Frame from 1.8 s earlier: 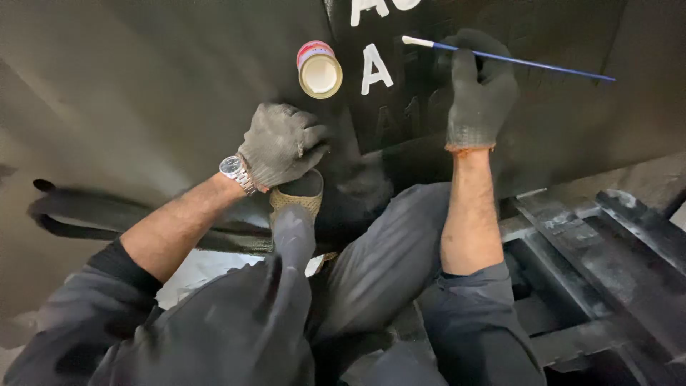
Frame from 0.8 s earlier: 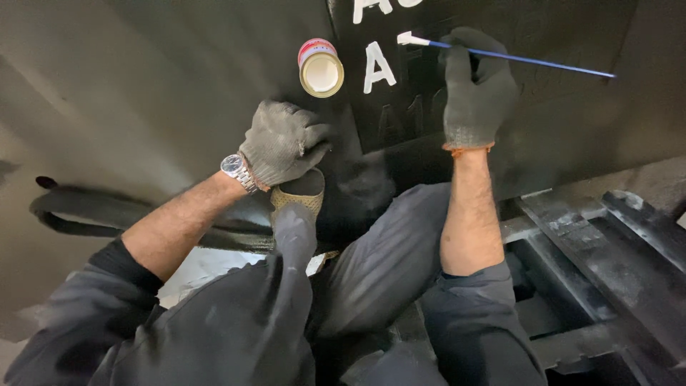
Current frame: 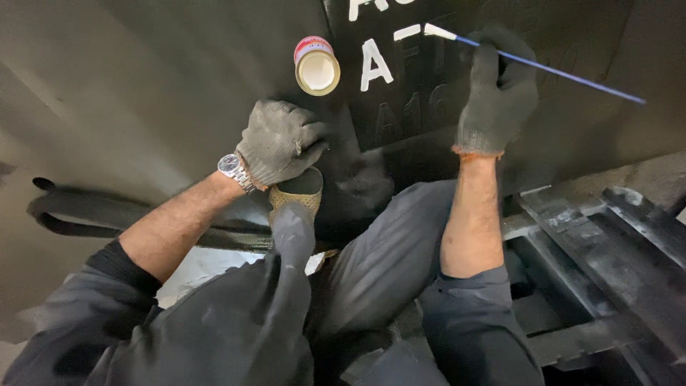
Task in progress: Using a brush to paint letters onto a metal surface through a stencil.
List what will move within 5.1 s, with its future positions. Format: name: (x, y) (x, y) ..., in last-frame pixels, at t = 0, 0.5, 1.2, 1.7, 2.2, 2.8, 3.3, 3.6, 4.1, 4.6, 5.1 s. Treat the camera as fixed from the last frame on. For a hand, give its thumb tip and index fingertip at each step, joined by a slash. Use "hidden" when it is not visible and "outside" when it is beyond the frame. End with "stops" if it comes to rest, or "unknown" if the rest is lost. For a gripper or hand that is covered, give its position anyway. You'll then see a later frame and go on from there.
thin blue paintbrush: (535, 64) (447, 104) (442, 109) (448, 117) (453, 128) (453, 102) (446, 97) (444, 101) (442, 116) (448, 131) (402, 122)
right hand: (487, 48)/(492, 32) (420, 81)/(419, 67) (419, 84)/(414, 71) (418, 93)/(416, 86) (423, 100)/(418, 96) (415, 74)/(424, 69) (414, 77)/(419, 66) (417, 69)/(418, 61) (414, 96)/(413, 90) (419, 102)/(420, 98) (345, 97)/(344, 88)

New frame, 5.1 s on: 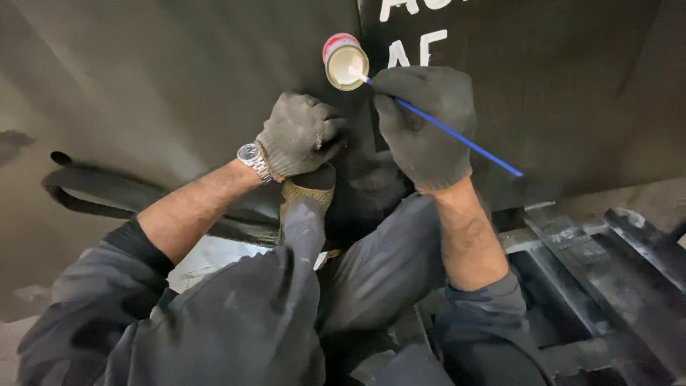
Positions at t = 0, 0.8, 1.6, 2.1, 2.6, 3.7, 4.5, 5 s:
thin blue paintbrush: (435, 122) (459, 66) (456, 83) (523, 72) (535, 75) (544, 80) (423, 97) (426, 94)
right hand: (380, 93)/(381, 84) (414, 56)/(411, 55) (398, 67)/(403, 57) (486, 65)/(485, 52) (481, 65)/(490, 54) (495, 66)/(499, 55) (371, 77)/(373, 65) (369, 78)/(372, 67)

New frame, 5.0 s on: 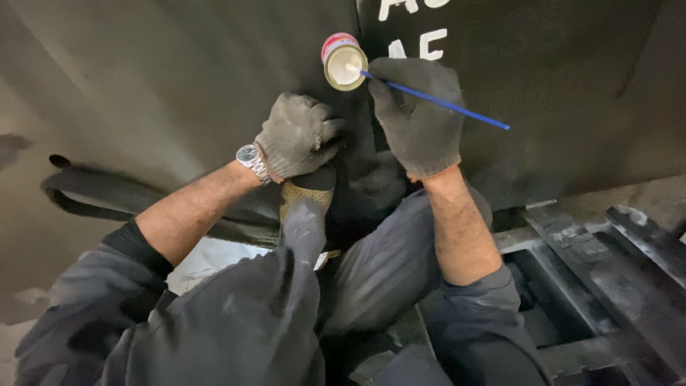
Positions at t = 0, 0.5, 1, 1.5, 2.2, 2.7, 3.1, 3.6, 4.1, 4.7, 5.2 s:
thin blue paintbrush: (428, 98) (456, 58) (566, 52) (576, 43) (571, 45) (582, 46) (596, 49) (592, 78) (528, 97) (524, 97) (522, 106)
right hand: (371, 81)/(374, 70) (411, 50)/(404, 52) (541, 38)/(538, 28) (522, 34)/(527, 23) (516, 36)/(520, 25) (528, 36)/(534, 24) (546, 33)/(547, 26) (542, 58)/(547, 49) (498, 68)/(501, 56) (492, 71)/(497, 56) (492, 81)/(490, 70)

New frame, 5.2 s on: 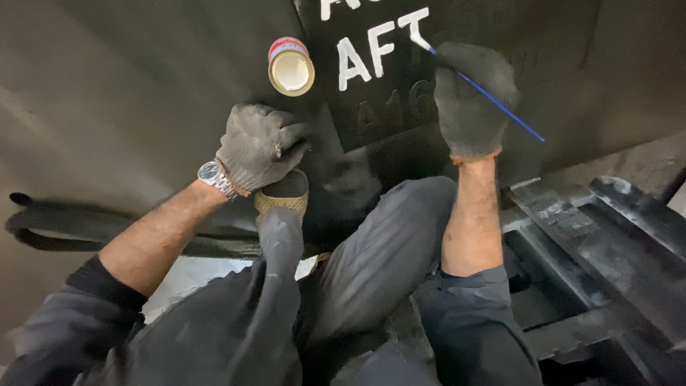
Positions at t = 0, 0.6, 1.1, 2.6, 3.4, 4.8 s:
thin blue paintbrush: (478, 88) (481, 97) (429, 114) (509, 95) (476, 90) (479, 110)
right hand: (446, 66)/(442, 55) (451, 75)/(449, 60) (361, 98)/(361, 86) (476, 76)/(481, 61) (441, 65)/(442, 55) (446, 86)/(447, 78)

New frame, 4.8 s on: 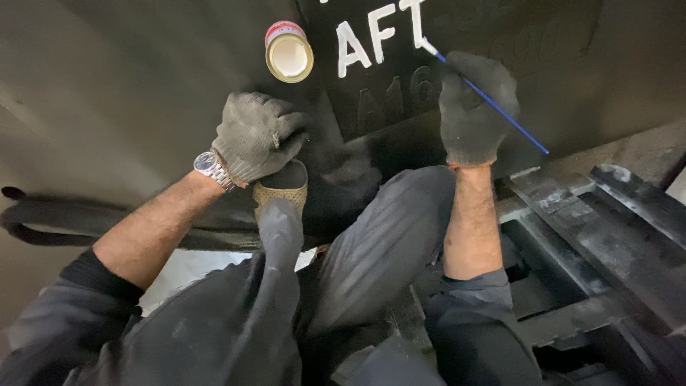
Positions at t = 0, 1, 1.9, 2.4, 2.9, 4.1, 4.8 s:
thin blue paintbrush: (485, 96) (553, 36) (551, 37) (555, 34) (551, 40) (380, 101) (400, 43)
right hand: (450, 72)/(451, 63) (500, 25)/(503, 17) (500, 29)/(504, 15) (501, 26)/(508, 16) (497, 27)/(503, 18) (318, 83)/(319, 69) (358, 40)/(352, 41)

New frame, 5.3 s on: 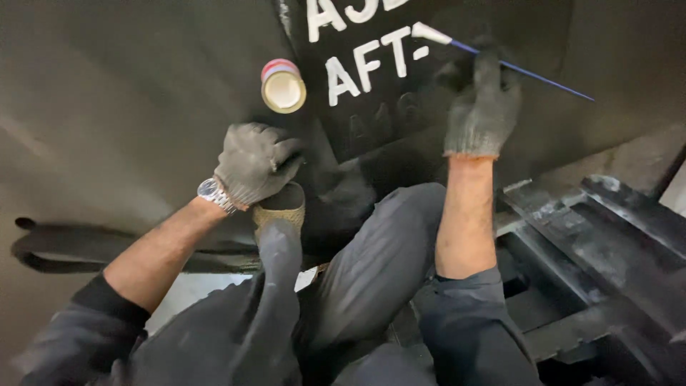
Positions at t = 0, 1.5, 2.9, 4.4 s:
thin blue paintbrush: (504, 63) (533, 57) (476, 83) (480, 84)
right hand: (486, 54)/(481, 44) (504, 46)/(509, 38) (452, 49)/(455, 43) (454, 55)/(454, 47)

